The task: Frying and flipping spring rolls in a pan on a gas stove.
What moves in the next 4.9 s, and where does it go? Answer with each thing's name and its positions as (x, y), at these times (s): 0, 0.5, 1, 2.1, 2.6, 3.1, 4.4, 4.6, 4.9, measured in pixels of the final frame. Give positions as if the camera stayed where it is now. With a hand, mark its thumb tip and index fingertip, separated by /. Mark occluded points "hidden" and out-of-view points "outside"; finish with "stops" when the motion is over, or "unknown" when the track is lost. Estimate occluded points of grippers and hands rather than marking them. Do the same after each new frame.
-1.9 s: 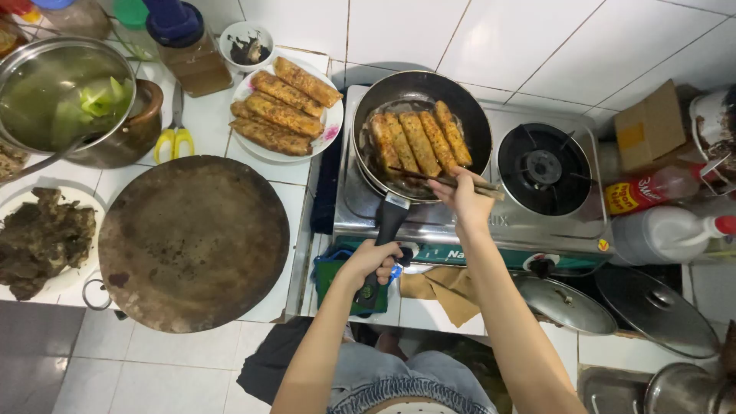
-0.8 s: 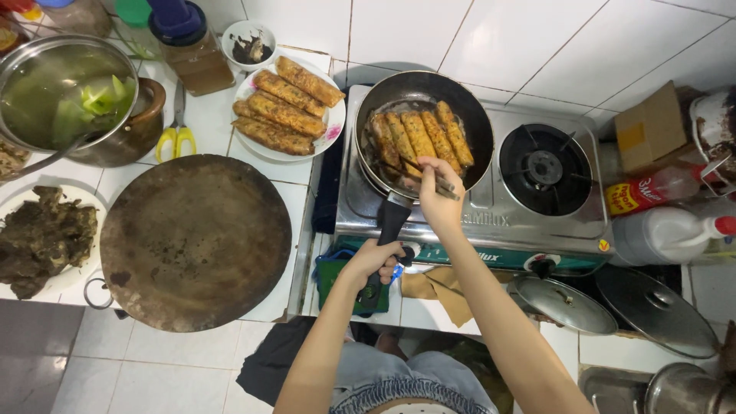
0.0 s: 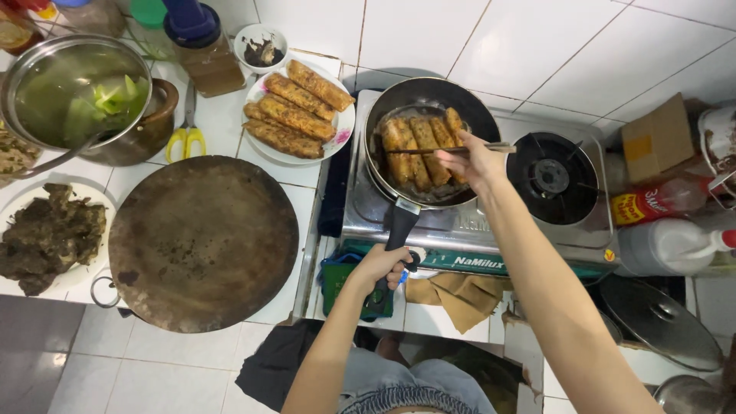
pair of wooden chopsticks: (451, 149) (489, 146) (523, 160) (424, 175) (430, 194) (436, 190) (502, 207) (500, 211) (502, 190)
fried spring roll: (397, 151) (447, 122) (493, 129) (390, 147) (391, 151) (394, 150) stops
fried spring roll: (458, 130) (458, 130) (458, 130) (458, 130) (458, 130) (458, 130) (474, 141) stops
right hand: (464, 132)/(457, 132) (524, 153)/(513, 141) (545, 168)/(538, 153) (415, 162)/(413, 149) (421, 179)/(416, 170) (426, 174)/(425, 164) (505, 199)/(500, 193) (503, 203)/(499, 195) (505, 182)/(500, 173)

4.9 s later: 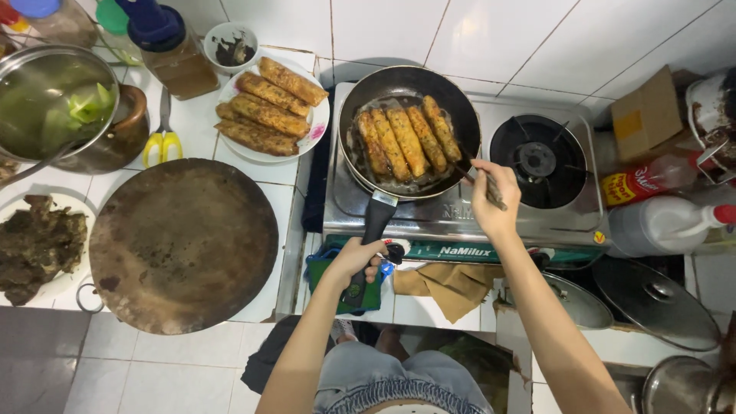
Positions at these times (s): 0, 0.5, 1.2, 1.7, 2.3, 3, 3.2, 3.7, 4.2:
pair of wooden chopsticks: (480, 179) (476, 172) (501, 150) (480, 172) (503, 162) (490, 170) (496, 167) (462, 205) (448, 209)
right hand: (482, 172)/(477, 162) (468, 161)/(462, 145) (512, 140)/(507, 133) (472, 155)/(467, 147) (509, 151)/(500, 144) (505, 161)/(498, 153) (505, 158)/(497, 156) (455, 194)/(448, 185) (441, 201)/(432, 189)

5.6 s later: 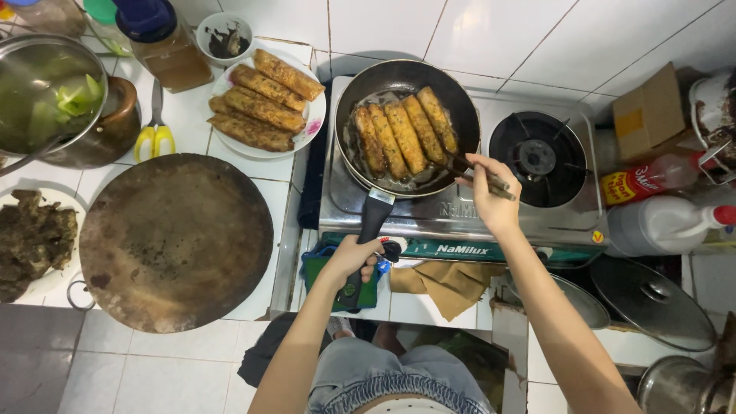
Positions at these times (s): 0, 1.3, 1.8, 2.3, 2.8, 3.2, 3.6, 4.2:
pair of wooden chopsticks: (482, 176) (484, 160) (489, 164) (487, 168) (488, 178) (443, 203) (455, 186) (465, 179)
right hand: (477, 166)/(468, 158) (486, 147)/(478, 139) (490, 155)/(481, 148) (490, 157)/(481, 150) (486, 169)/(477, 161) (435, 194)/(426, 183) (450, 174)/(445, 161) (471, 170)/(463, 164)

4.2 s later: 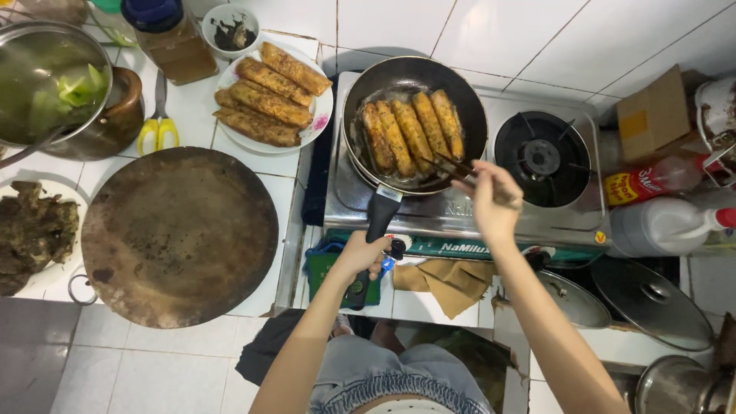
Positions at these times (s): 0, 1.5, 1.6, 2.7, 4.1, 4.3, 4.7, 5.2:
pair of wooden chopsticks: (474, 179) (464, 196) (436, 198) (445, 182) (461, 189) (484, 188) (523, 194) (534, 229)
right hand: (481, 171)/(472, 164) (453, 188)/(446, 175) (430, 190)/(420, 179) (452, 172)/(444, 163) (462, 181)/(452, 171) (494, 177)/(483, 169) (542, 184)/(531, 175) (557, 229)/(546, 215)

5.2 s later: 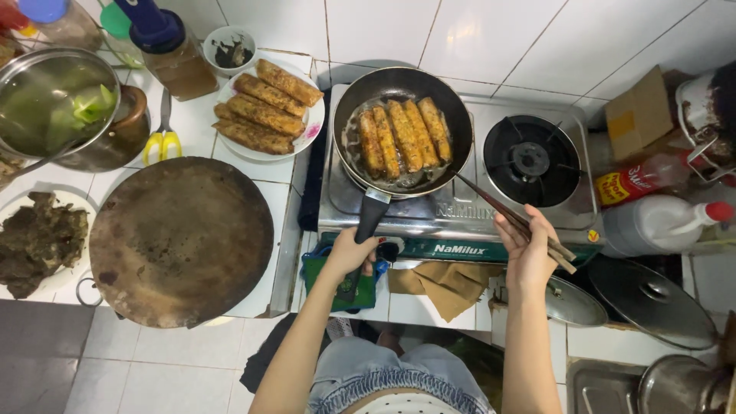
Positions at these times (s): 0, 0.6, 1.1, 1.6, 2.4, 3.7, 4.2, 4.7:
black frying pan: (403, 130) (402, 133) (393, 135) (390, 136) (396, 136) (396, 136) (396, 136) (390, 138)
pair of wooden chopsticks: (516, 222) (514, 220) (502, 217) (507, 219) (512, 217) (495, 208) (493, 208) (488, 211)
white floral plate of spring rolls: (270, 109) (270, 109) (270, 109) (270, 109) (277, 112) (259, 122) (256, 117) (256, 117)
left hand: (375, 240)/(374, 245) (377, 243)/(374, 243) (374, 246)/(368, 251) (367, 233)/(371, 247) (282, 159)/(283, 158) (287, 170)/(293, 165) (315, 200)/(321, 214) (377, 253)/(372, 256)
right hand: (539, 221)/(527, 208) (536, 219)/(524, 207) (525, 214)/(514, 204) (530, 218)/(518, 206) (535, 215)/(522, 207) (516, 203)/(503, 195) (514, 202)/(502, 194) (509, 206)/(497, 198)

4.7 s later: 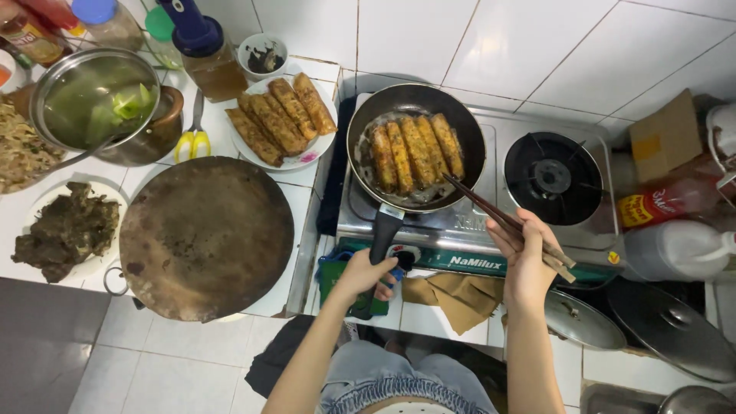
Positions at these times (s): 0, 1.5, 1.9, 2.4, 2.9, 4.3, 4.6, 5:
pair of wooden chopsticks: (511, 225) (545, 236) (541, 238) (538, 238) stops
right hand: (533, 222)/(520, 212) (570, 237)/(556, 226) (564, 237)/(553, 226) (560, 237)/(549, 227) (561, 238)/(548, 227) (557, 237)/(547, 226) stops

